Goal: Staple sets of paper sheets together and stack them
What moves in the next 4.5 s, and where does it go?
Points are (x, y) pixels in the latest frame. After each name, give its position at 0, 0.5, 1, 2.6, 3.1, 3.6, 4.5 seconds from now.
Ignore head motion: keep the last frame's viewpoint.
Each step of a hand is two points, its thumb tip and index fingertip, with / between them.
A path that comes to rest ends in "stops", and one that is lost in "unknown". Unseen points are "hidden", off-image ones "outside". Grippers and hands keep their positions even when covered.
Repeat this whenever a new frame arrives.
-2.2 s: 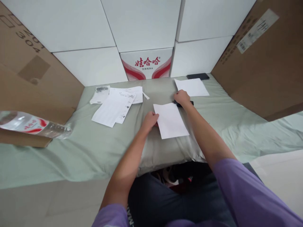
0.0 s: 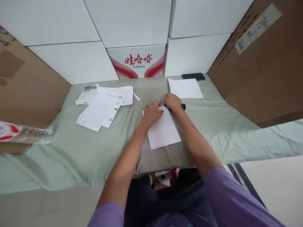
blank white paper set: (163, 129) (164, 128) (153, 118) (187, 87) (187, 88) (181, 95) (181, 95)
left hand: (161, 110)/(161, 103) (156, 111)/(156, 111) (141, 104)/(140, 102) (136, 99)/(136, 98) (136, 99)/(136, 98) (120, 105)/(115, 100) (113, 110)/(109, 107)
right hand: (167, 97)/(166, 100) (168, 95)/(166, 98) (166, 96)/(166, 100) (194, 94)/(194, 89) (195, 92)/(206, 87) (182, 84)/(187, 74) (137, 123)/(135, 116)

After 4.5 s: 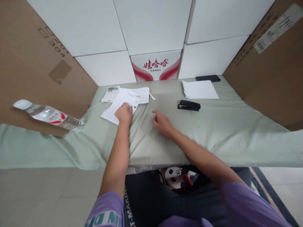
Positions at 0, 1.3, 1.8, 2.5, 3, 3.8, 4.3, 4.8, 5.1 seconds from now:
sheet with printed text: (116, 107) (122, 105) (128, 107) (139, 113) (156, 108) (163, 107) stops
left hand: (132, 107)/(128, 105) (121, 109)/(108, 107) (115, 102)/(115, 101) (129, 102)/(132, 100) (142, 106)/(143, 104) (135, 110)/(130, 104) (135, 112)/(132, 105) (134, 112)/(133, 108) (134, 112)/(134, 110)
right hand: (153, 119)/(151, 113) (154, 119)/(152, 113) (153, 117)/(152, 113) (151, 112)/(147, 118) (163, 105)/(161, 105) (168, 105)/(167, 103) stops

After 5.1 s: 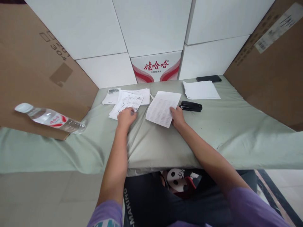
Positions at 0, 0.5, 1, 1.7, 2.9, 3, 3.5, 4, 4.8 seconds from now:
sheet with printed text: (163, 108) (163, 109) (163, 109) (166, 120) hidden hidden hidden hidden hidden
sheet with dense ink sketches: (126, 103) (125, 103) (124, 103) (159, 103) (158, 110) (159, 111) (158, 113) (162, 114) (171, 123)
left hand: (135, 114)/(134, 112) (130, 111)/(131, 112) (126, 108)/(127, 107) (153, 109)/(147, 101) (145, 107)/(146, 106) (149, 107)/(148, 105) (145, 106)/(146, 112) unknown
right hand: (169, 107)/(168, 105) (169, 107)/(169, 105) (168, 106)/(168, 105) (167, 105)/(166, 103) (171, 104)/(167, 106) (172, 103)/(169, 105) (167, 105)/(166, 105) (171, 104)/(171, 108) (180, 110)/(178, 114)

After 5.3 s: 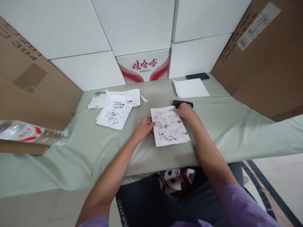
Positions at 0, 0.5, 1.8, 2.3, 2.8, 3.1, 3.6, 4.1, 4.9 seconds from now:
sheet with dense ink sketches: (169, 125) (170, 125) (174, 128) (174, 128) (174, 128) (173, 127) (170, 123) (147, 85) (164, 74)
left hand: (155, 123)/(154, 118) (158, 123)/(152, 113) (164, 103)/(158, 97) (180, 94)/(182, 98) (179, 93)/(175, 96) (170, 104)/(169, 106) (162, 106)/(161, 107) (132, 79)/(130, 86) (135, 81)/(136, 85)
right hand: (176, 111)/(176, 114) (176, 92)/(176, 96) (172, 100)/(172, 99) unknown

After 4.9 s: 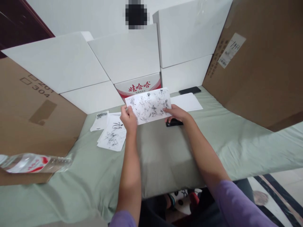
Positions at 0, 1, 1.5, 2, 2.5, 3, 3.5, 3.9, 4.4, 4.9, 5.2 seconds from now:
sheet with dense ink sketches: (149, 105) (183, 101) (182, 103) (182, 106) stops
sheet with ink figure drawing: (113, 134) (113, 134) (113, 134) (111, 133) (131, 122) (149, 117) (150, 116) (149, 116) (157, 109) hidden hidden
plain white sheet: hidden hidden hidden hidden (109, 132) (109, 132) (112, 129) (118, 130) (141, 117) (142, 123) (149, 134)
left hand: (129, 107)/(130, 109) (151, 117)/(152, 120) (144, 115)/(145, 117) (131, 127)/(124, 122) (128, 113)/(130, 120) (130, 125)/(123, 121) (127, 129)/(124, 124) (119, 122)/(120, 123) (153, 117)/(154, 118) (131, 115)/(131, 120) (138, 123)/(138, 126)
right hand: (161, 110)/(161, 110) (196, 99)/(195, 98) (195, 102)/(203, 99) (179, 94)/(181, 90) (140, 130)/(137, 117) (155, 117)/(154, 113) (156, 117)/(155, 112) (155, 117)/(154, 112) (154, 114)/(148, 116) (151, 119)/(151, 118) (159, 126)/(159, 126)

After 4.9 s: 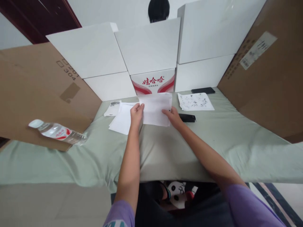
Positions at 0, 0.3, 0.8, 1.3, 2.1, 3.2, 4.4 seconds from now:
plain white sheet: (155, 109) (161, 119) (161, 118) (160, 118) (162, 128) (164, 132) (161, 132)
left hand: (143, 105)/(142, 109) (149, 112)/(148, 116) (154, 114)/(154, 114) (143, 114)/(147, 119) (151, 121)/(152, 124) (154, 123)/(154, 126) (154, 121)/(154, 124)
right hand: (162, 110)/(161, 110) (168, 118)/(167, 118) (167, 118)/(166, 120) (167, 119)/(165, 119) (201, 108)/(203, 105) (180, 112)/(179, 116) unknown

